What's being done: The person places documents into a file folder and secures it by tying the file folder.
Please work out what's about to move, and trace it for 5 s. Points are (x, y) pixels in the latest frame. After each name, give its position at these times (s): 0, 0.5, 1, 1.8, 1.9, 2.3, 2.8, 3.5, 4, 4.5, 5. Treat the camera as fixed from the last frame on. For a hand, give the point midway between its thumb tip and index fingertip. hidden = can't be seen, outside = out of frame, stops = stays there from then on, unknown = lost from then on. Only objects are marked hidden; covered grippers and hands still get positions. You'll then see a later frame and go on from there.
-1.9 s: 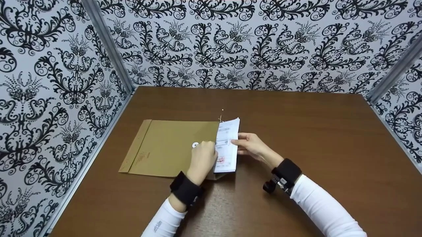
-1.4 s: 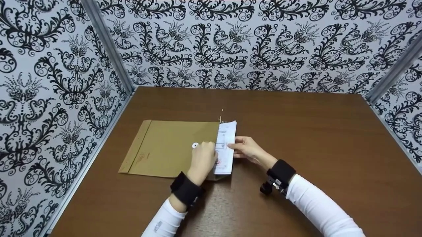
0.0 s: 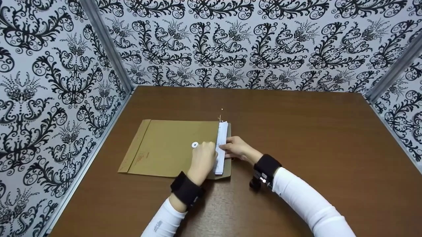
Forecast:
right hand: (220, 149) (217, 149) (215, 148) (213, 146) (213, 146) (214, 148) (213, 148) (215, 148) (226, 152) (229, 156) (229, 157)

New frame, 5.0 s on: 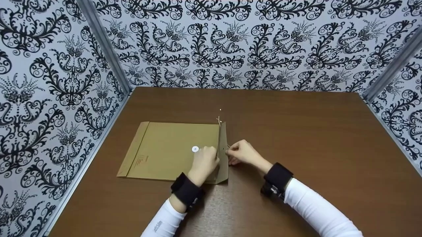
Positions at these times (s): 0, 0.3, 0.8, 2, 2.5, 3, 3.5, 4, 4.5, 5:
left hand: (216, 160) (213, 161) (205, 164) (191, 162) (191, 162) (193, 157) (208, 147) (211, 143) (211, 137) (211, 136)
right hand: (228, 157) (227, 156) (223, 154) (214, 166) (212, 171) (215, 175) (215, 176) (216, 179) (215, 180) (220, 179)

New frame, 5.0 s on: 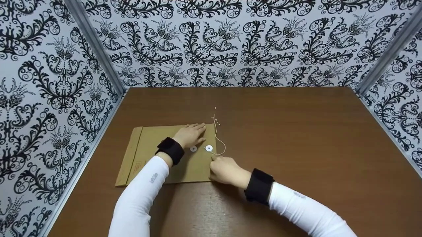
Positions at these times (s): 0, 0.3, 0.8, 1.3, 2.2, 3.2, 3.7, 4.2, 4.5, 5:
brown string-tie file envelope: (169, 153) (173, 158) (185, 166) (206, 173) (239, 172) (247, 168) stops
left hand: (206, 135) (207, 134) (208, 135) (211, 136) (222, 143) (226, 144) (225, 137) (226, 127) stops
right hand: (216, 177) (223, 173) (233, 164) (245, 155) (256, 140) (253, 141) (250, 143) stops

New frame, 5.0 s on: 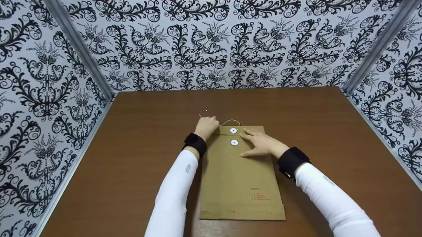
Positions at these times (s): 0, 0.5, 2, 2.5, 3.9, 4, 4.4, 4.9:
left hand: (216, 127) (215, 128) (210, 157) (213, 174) (223, 154) stops

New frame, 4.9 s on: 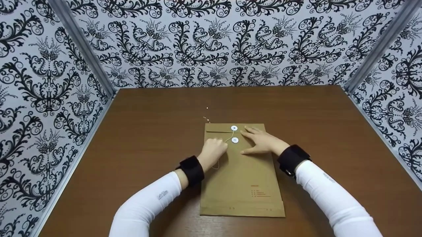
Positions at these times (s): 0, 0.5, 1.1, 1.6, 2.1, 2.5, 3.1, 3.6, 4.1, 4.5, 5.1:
left hand: (221, 150) (223, 150) (231, 152) (234, 157) (237, 157) (232, 156) (227, 142) stops

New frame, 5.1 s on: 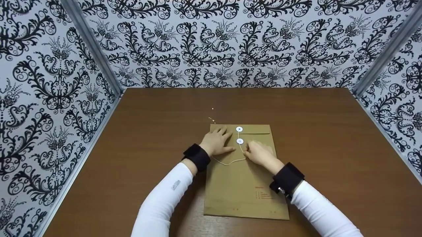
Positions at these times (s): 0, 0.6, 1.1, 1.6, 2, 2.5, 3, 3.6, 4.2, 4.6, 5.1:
right hand: (247, 155) (248, 151) (250, 154) (258, 152) (261, 144) (259, 136) (256, 132) (249, 129) (243, 127) stops

